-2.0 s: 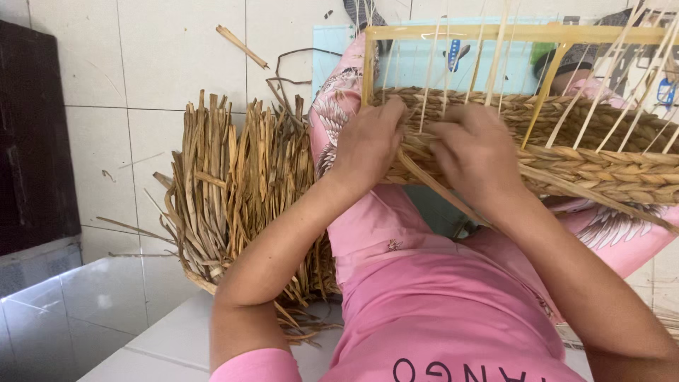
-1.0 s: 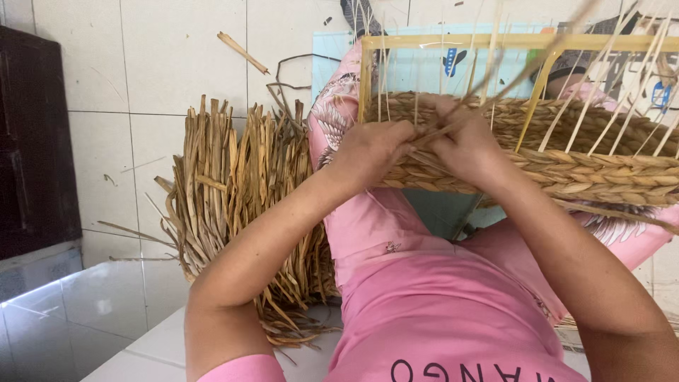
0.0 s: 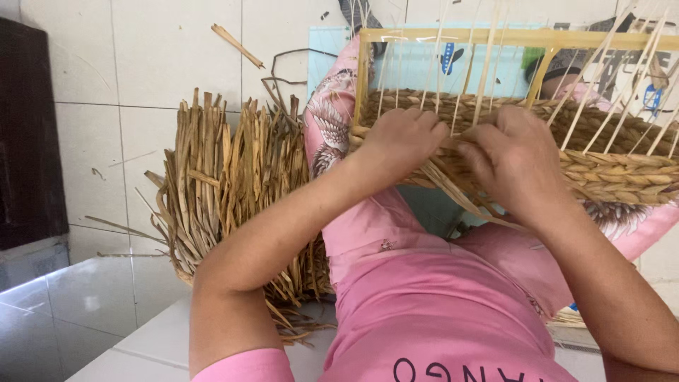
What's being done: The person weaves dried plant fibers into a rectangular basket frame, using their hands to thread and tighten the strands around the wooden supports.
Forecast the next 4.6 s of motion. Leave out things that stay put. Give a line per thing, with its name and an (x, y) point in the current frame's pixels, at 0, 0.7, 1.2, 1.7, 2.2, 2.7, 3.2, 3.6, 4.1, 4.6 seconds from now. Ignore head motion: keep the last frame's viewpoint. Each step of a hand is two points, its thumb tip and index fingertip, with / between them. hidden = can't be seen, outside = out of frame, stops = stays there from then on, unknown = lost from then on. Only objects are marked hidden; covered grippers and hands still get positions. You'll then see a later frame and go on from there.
rectangular woven basket on frame: (522, 117) (521, 119) (520, 116) (522, 115) (521, 114) (517, 116) (503, 118) (477, 107) (472, 98) (490, 108)
dried fiber strand: (456, 193) (445, 163) (457, 190) (463, 189) (463, 156) (459, 167) (454, 174) (455, 163) (451, 157) (451, 157)
dried fiber strand with dark tip: (594, 190) (563, 125) (588, 175) (608, 223) hidden hidden hidden hidden (498, 198) (498, 198)
long flat dried fiber strand: hidden hidden hidden hidden hidden hidden hidden hidden (238, 161) (262, 123)
left hand: (430, 136)/(435, 128) (430, 146)/(421, 142) (431, 131)/(432, 127) (440, 127)/(438, 118) (452, 135)/(452, 131) (432, 144)/(432, 134) (442, 140)/(451, 134) (346, 89)/(356, 93) (246, 175)/(246, 175) (260, 162)/(261, 168)
right hand: (458, 157)/(461, 142) (453, 137)/(447, 116) (468, 150)/(457, 143) (466, 149)/(470, 141) (477, 129)/(487, 123) (467, 127)/(460, 136) (462, 138)/(467, 130) (476, 146)/(509, 162) (530, 159)/(551, 143) (391, 220)/(386, 202)

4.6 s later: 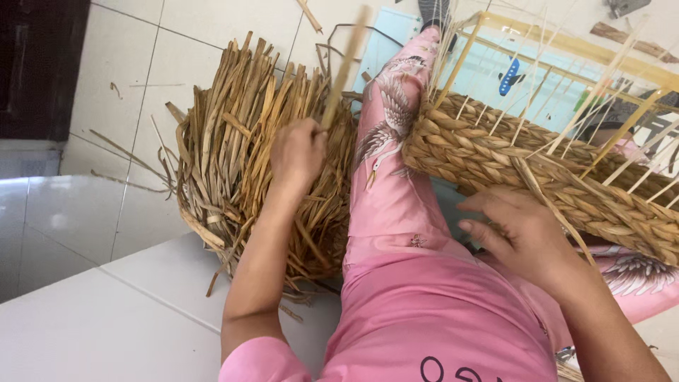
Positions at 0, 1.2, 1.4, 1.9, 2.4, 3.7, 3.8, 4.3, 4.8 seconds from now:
rectangular woven basket on frame: (562, 133) (562, 133) (562, 133) (596, 149) stops
dried fiber strand with dark tip: (568, 225) (568, 225) (541, 191) (599, 244) (538, 193) hidden hidden hidden hidden
long flat dried fiber strand: (337, 90) (580, 194) outside (671, 222) outside outside (562, 226) (567, 198) (611, 167)
left hand: (322, 129)/(320, 136) (487, 171)/(493, 159) (543, 213)/(541, 209) (520, 164)/(520, 161) (526, 144)/(526, 128) (539, 157)/(540, 152) (529, 162)/(533, 159) (551, 163)/(560, 160) (547, 165)/(542, 159)
right hand: (463, 226)/(462, 207) (621, 215)/(630, 196) (562, 227)/(569, 198) (556, 177)/(555, 155) (547, 177)/(555, 164) (582, 194)/(577, 179) (594, 183)/(603, 163) (567, 211)/(585, 198) (621, 181)/(634, 179)

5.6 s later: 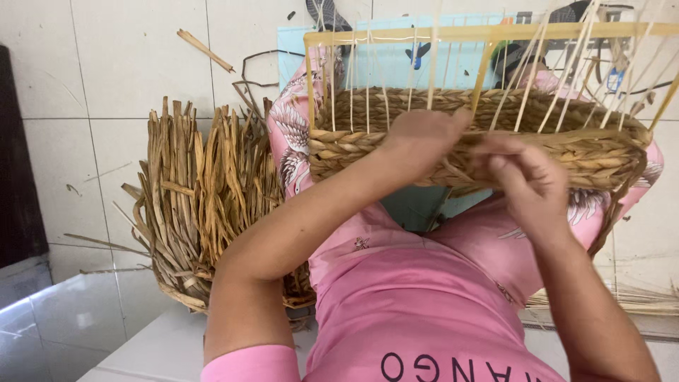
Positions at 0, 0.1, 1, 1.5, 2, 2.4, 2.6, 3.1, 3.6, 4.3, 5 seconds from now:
long flat dried fiber strand: (562, 138) (578, 137) (574, 144) (574, 117) (487, 159) (581, 95) (583, 97) (467, 41) (449, 51) (619, 149) (577, 128)
left hand: (451, 136)/(453, 128) (435, 141)/(442, 135) (449, 126)/(452, 113) (462, 133)/(453, 121) (463, 132)/(455, 127) (462, 130)/(452, 126) (459, 129)/(453, 125) (447, 137)/(446, 134) (455, 136)/(451, 136) (438, 131)/(435, 130) (468, 123)/(472, 126)
right hand: (500, 155)/(485, 145) (482, 147)/(483, 128) (465, 167)/(477, 156) (546, 156)/(566, 131) (505, 181)/(517, 160) (569, 158)/(585, 132) (523, 155)/(517, 137) (469, 88)/(478, 68) (492, 147)/(502, 141) (636, 136)/(625, 146) (533, 173)/(539, 171)

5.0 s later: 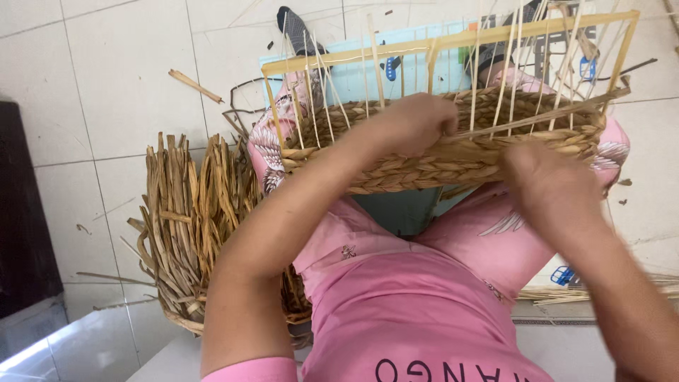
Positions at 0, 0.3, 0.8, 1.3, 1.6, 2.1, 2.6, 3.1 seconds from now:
rectangular woven basket on frame: (439, 110) (440, 107) (442, 112) (433, 112) (429, 114) (428, 114) (425, 112) (433, 113)
long flat dried fiber strand: (541, 117) (557, 73) (516, 107) (481, 198) (479, 197) (481, 137) (546, 152) hidden
left hand: (440, 124)/(444, 125) (446, 140)/(444, 127) (440, 145)/(436, 134) (448, 133)/(442, 135) (461, 126)/(462, 113) (458, 135)/(456, 132) (460, 119)/(462, 114) (471, 131)/(471, 131)
right hand: (506, 165)/(510, 162) (487, 141)/(485, 135) (480, 115)/(470, 132) (479, 145)/(483, 127) (477, 157)/(482, 142) (494, 125)/(485, 112) (516, 190)/(521, 176) (516, 140)/(523, 139)

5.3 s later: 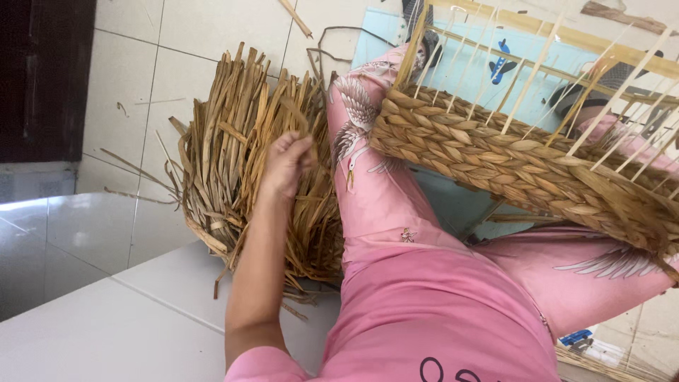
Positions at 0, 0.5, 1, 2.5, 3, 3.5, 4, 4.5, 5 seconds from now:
rectangular woven basket on frame: (541, 129) (541, 129) (541, 129) (536, 137) (540, 140) (530, 138) stops
broad dried fiber strand: (297, 119) (450, 175) (578, 185) outside outside outside (601, 226) (602, 214) outside
left hand: (313, 137)/(310, 141) (467, 178)/(466, 173) (447, 140)/(448, 130) (573, 163)/(566, 156) (578, 184)/(581, 180) (591, 182)/(595, 169) (575, 185)/(581, 177) (610, 174)/(621, 167) (602, 186)/(593, 177)

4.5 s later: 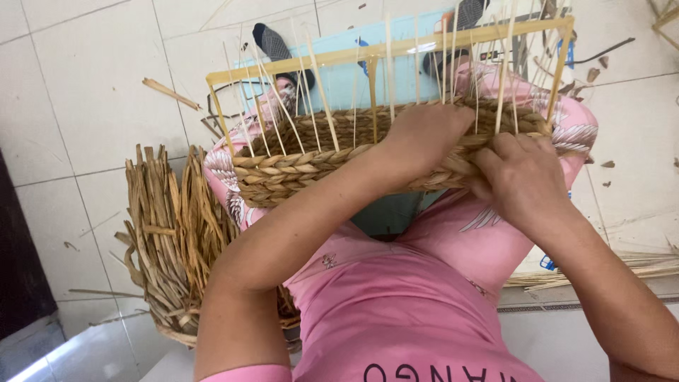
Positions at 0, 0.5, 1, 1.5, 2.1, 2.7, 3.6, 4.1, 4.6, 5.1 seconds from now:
broad dried fiber strand: (467, 168) (531, 93) (547, 107) (479, 145) (566, 113) (495, 186) hidden hidden hidden hidden
flat tan dried fiber strand: hidden hidden hidden hidden hidden hidden hidden hidden (187, 183) (349, 190)
left hand: (458, 130)/(462, 120) (458, 142)/(449, 137) (463, 137)/(465, 129) (455, 129)/(450, 130) (466, 137)/(467, 135) (464, 131)/(467, 124) (486, 134)/(483, 123) (187, 161)/(174, 151) (205, 193)/(197, 196) (318, 184)/(319, 180)
right hand: (471, 179)/(478, 161) (473, 140)/(466, 136) (509, 150)/(491, 158) (495, 147)/(499, 138) (494, 134)/(501, 129) (486, 140)/(479, 131) (565, 130)/(570, 129) unknown

